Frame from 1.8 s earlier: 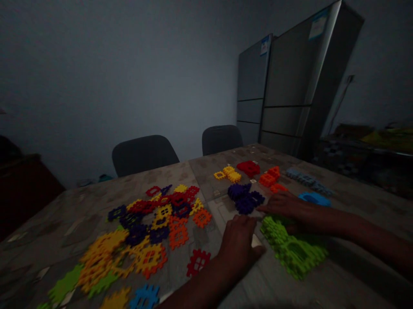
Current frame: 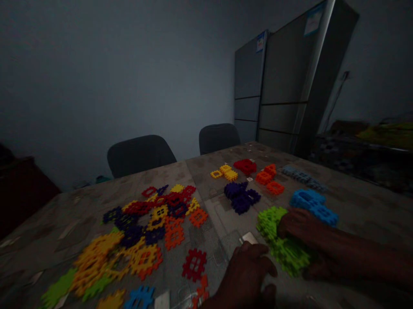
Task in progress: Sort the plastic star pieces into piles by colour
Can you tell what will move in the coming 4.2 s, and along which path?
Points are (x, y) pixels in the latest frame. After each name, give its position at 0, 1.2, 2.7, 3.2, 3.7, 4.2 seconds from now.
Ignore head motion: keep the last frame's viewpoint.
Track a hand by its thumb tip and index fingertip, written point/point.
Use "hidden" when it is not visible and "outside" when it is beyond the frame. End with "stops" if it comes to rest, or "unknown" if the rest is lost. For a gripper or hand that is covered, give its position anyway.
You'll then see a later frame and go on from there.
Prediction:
left hand: (276, 297)/(276, 276) (279, 297)/(276, 282) (287, 296)/(282, 285) unknown

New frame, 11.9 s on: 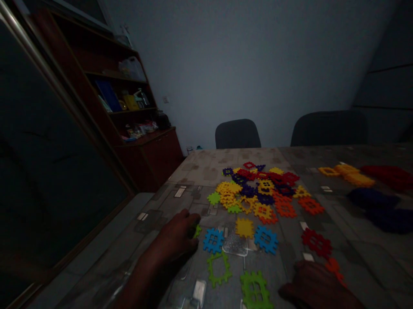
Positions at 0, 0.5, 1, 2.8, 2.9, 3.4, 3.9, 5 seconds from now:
green plastic star piece: (197, 231) (217, 244) (213, 236) (221, 229) (241, 235) (309, 248) hidden (317, 302)
left hand: (193, 241)/(201, 222) (215, 259)/(221, 228) (250, 302)/(254, 265) (224, 242)/(225, 218) (246, 259)/(243, 227) (319, 278)/(316, 239) (226, 237)/(230, 236) unknown

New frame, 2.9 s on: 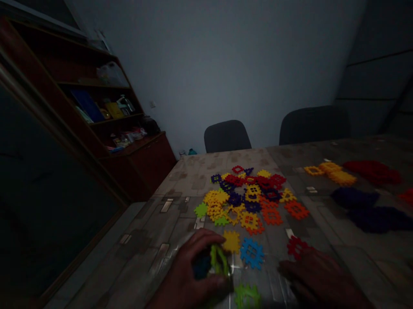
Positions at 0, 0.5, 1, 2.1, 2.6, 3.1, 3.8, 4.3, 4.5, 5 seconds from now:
green plastic star piece: (219, 260) (287, 269) hidden outside stops
green star piece with round hole: (204, 291) (204, 291) (204, 291) (204, 291) (204, 291) (204, 279) (296, 301) stops
left hand: (227, 284)/(225, 246) (296, 306)/(297, 255) (209, 258)/(214, 254) unknown
right hand: (297, 275)/(280, 269) (298, 277)/(278, 256) (310, 291)/(283, 286) outside/(285, 276) unknown

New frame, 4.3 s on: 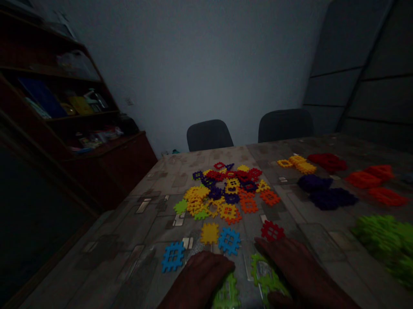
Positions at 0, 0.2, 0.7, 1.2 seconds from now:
right hand: (275, 287)/(254, 243) (283, 283)/(258, 239) (291, 289)/(256, 257) (287, 278)/(258, 253)

